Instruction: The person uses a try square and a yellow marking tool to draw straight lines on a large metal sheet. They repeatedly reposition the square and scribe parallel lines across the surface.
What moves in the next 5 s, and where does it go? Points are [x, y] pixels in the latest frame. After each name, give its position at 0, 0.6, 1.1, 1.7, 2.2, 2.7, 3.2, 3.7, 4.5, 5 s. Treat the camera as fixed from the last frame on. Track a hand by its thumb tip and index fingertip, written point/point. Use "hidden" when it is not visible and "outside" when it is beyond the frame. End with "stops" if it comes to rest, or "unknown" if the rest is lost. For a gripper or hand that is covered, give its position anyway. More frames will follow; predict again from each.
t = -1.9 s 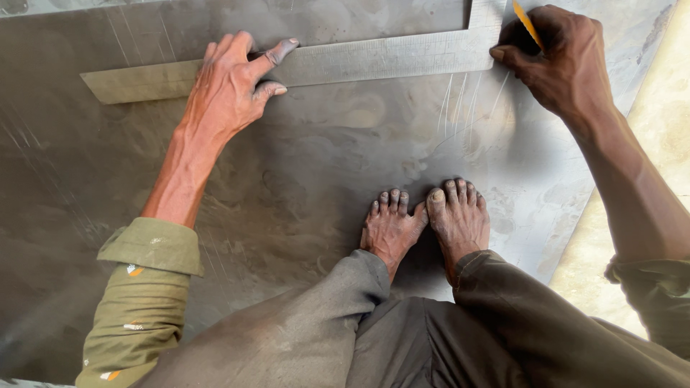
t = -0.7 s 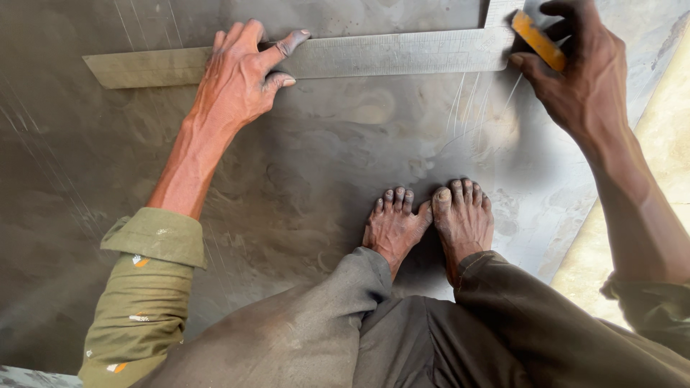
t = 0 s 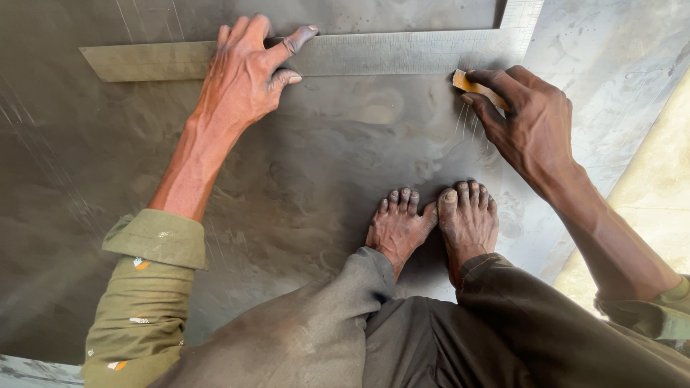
steel L-shaped try square: [377, 54] [377, 53] [380, 54] [377, 58] [372, 63] [377, 61] [373, 70] stops
yellow marking tool: [474, 86] [467, 83] [478, 91] [467, 93] [448, 151] [463, 94] [548, 51] [538, 21] [535, 25] [560, 48]
left hand: [300, 77]/[312, 28] [299, 78]/[313, 31] [300, 78]/[314, 31] [296, 80]/[312, 33] [297, 80]/[312, 33] [297, 81]/[313, 35] [299, 90]/[313, 47] [298, 91]/[298, 31] [277, 94]/[276, 24] [279, 94]/[269, 35]
right hand: [473, 98]/[476, 78] [471, 96]/[468, 77] [470, 96]/[470, 89] [472, 109]/[471, 88] [446, 143]/[445, 134] [467, 112]/[468, 104] [529, 66]/[550, 33] [513, 59]/[539, 28] [509, 66]/[534, 40] [520, 65]/[539, 28]

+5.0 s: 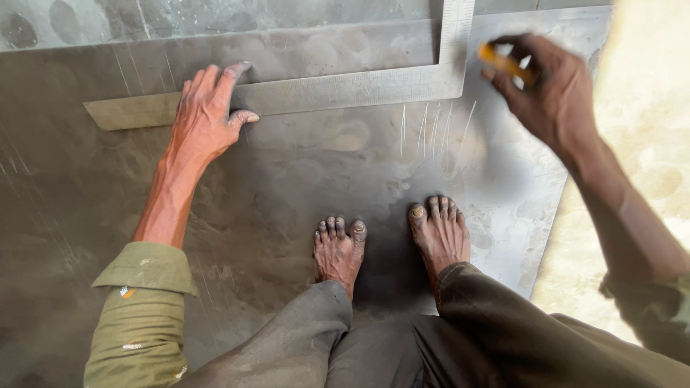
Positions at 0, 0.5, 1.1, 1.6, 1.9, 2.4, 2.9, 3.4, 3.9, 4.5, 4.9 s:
steel L-shaped try square: [340, 92] [340, 88] [368, 83] [432, 57] [426, 61] [438, 57] [434, 58] [434, 63] [453, 58] [455, 53] [460, 46]
yellow marking tool: [507, 65] [422, 127] [554, 120] outside [601, 50] [602, 68] [604, 85] [611, 118] outside outside [647, 128]
left hand: [257, 118]/[244, 66] [256, 119]/[242, 68] [277, 118]/[267, 78] [337, 97]/[352, 49] [334, 100]/[347, 48] [337, 103]/[352, 48] [331, 102]/[351, 48] [334, 104]/[349, 53] [336, 98]/[351, 46] [422, 82]/[459, 28] [421, 77]/[455, 20]
right hand: [474, 81]/[487, 48] [440, 133]/[440, 124] [551, 136]/[550, 127] [559, 18]/[587, 0] [609, 50]/[613, 47] [561, 83]/[570, 87] [608, 88]/[608, 74] [600, 128]/[614, 109] [568, 51]/[602, 5] [565, 36]/outside [638, 134]/[652, 118]

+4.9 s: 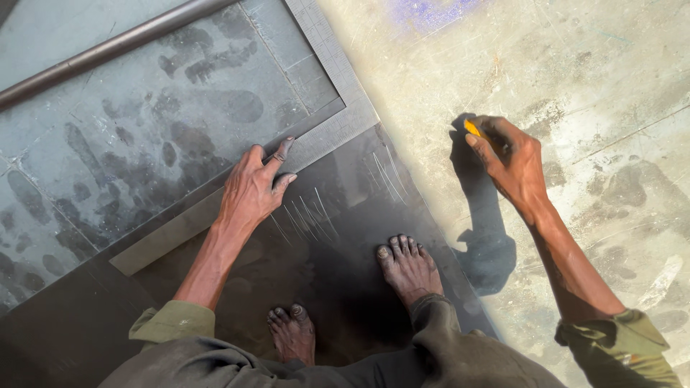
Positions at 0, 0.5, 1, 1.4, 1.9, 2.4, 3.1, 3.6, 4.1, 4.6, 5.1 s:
steel L-shaped try square: [306, 149] [305, 148] [302, 162] [305, 158] [309, 160] [305, 155] [309, 157] [310, 158] [312, 158] [309, 158] [335, 125]
yellow marking tool: [474, 131] [450, 144] [397, 134] [397, 127] [401, 133] [426, 188] [389, 136] [387, 135] [395, 137] [388, 133] [375, 88]
left hand: [293, 180]/[290, 138] [292, 182]/[287, 138] [298, 188]/[291, 148] [299, 186]/[292, 147] [302, 185]/[295, 146] [301, 184]/[294, 144] [305, 184]/[298, 145] [305, 184]/[297, 147] [306, 182]/[298, 143] [306, 182]/[297, 144] [327, 156]/[315, 120]
right hand: [469, 140]/[476, 122] [436, 153]/[443, 136] [393, 147]/[395, 130] [387, 143]/[395, 130] [411, 138]/[407, 124] [415, 173]/[428, 167] [398, 144]/[385, 127] [380, 140]/[384, 130] [396, 145]/[387, 126] [383, 139]/[379, 124] [371, 204]/[364, 193]

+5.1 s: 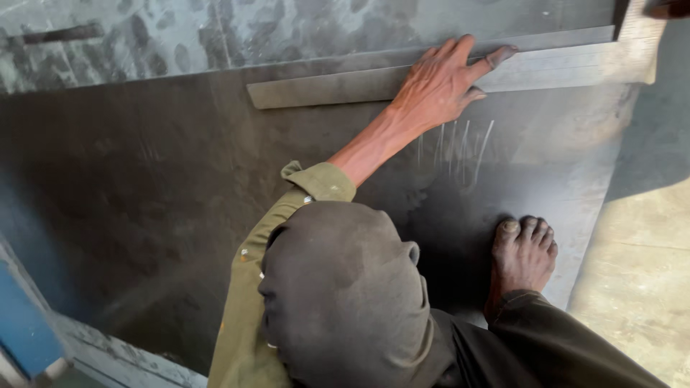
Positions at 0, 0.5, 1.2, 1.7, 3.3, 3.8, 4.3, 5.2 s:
steel L-shaped try square: [517, 71] [443, 79] [443, 72] [446, 77] [462, 71] [466, 70] [449, 69] [453, 73]
yellow marking tool: [586, 55] outside [646, 55] [670, 102] [584, 40] [581, 49] [556, 71] [516, 107]
left hand: [476, 100]/[503, 52] [254, 100]/[243, 69] [250, 94]/[235, 70] [253, 93]/[235, 64] [251, 89]/[241, 67] [255, 86]/[242, 63] [256, 86]/[242, 63] [269, 89]/[255, 63]
right hand: [491, 175]/[488, 159] [587, 31]/[608, 14] outside/[681, 56] [687, 56]/[671, 61] [592, 54]/[604, 41] [602, 62]/[606, 48] unknown

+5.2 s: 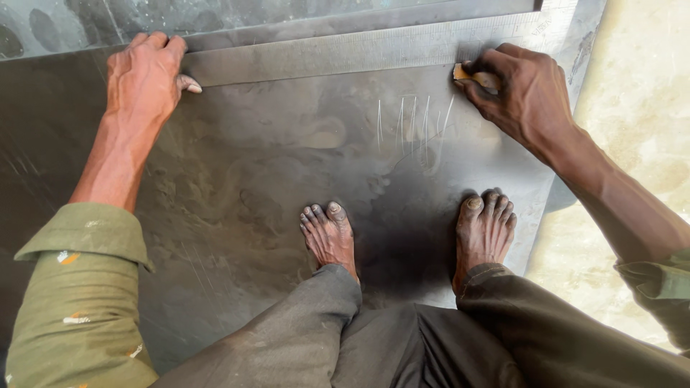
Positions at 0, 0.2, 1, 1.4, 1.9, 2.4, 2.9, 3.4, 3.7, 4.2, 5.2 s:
steel L-shaped try square: [404, 46] [402, 48] [406, 48] [410, 48] [410, 51] [411, 45] [415, 50] [417, 51] [420, 48] [418, 50] [415, 55]
yellow marking tool: [477, 78] [480, 77] [483, 76] [484, 75] [487, 82] [475, 133] [470, 96] [460, 97] [454, 117] [463, 82] [461, 83]
left hand: [198, 84]/[174, 55] [199, 85]/[174, 56] [194, 86]/[173, 62] [197, 87]/[174, 61] [202, 91]/[182, 61] [200, 87]/[176, 54] [205, 92]/[178, 58] [207, 93]/[179, 60] [207, 93]/[181, 61] [209, 94]/[181, 61] [210, 96]/[187, 65]
right hand: [471, 80]/[480, 68] [472, 82]/[480, 74] [480, 87]/[492, 72] [474, 84]/[487, 79] [485, 93]/[492, 78] [464, 131]/[466, 123] [472, 106]/[473, 94] [458, 106]/[461, 91] [456, 125]/[459, 109] [455, 95]/[465, 82] [457, 96]/[467, 83]

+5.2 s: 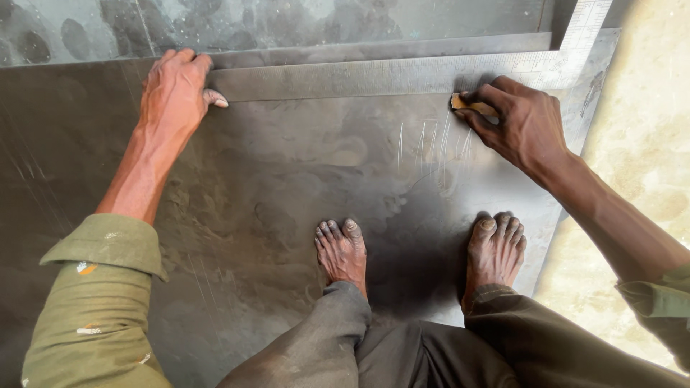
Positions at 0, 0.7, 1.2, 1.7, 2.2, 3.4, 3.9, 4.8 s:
yellow marking tool: [472, 106] [602, 41] [474, 128] [456, 130] [608, 50] [526, 95] [462, 103] [459, 105]
right hand: [468, 118]/[478, 106] [564, 76]/[600, 47] [484, 134]/[486, 86] [462, 137]/[458, 88] [562, 76]/[597, 62] [509, 95]/[516, 80] [456, 114]/[460, 101] [457, 123]/[463, 105]

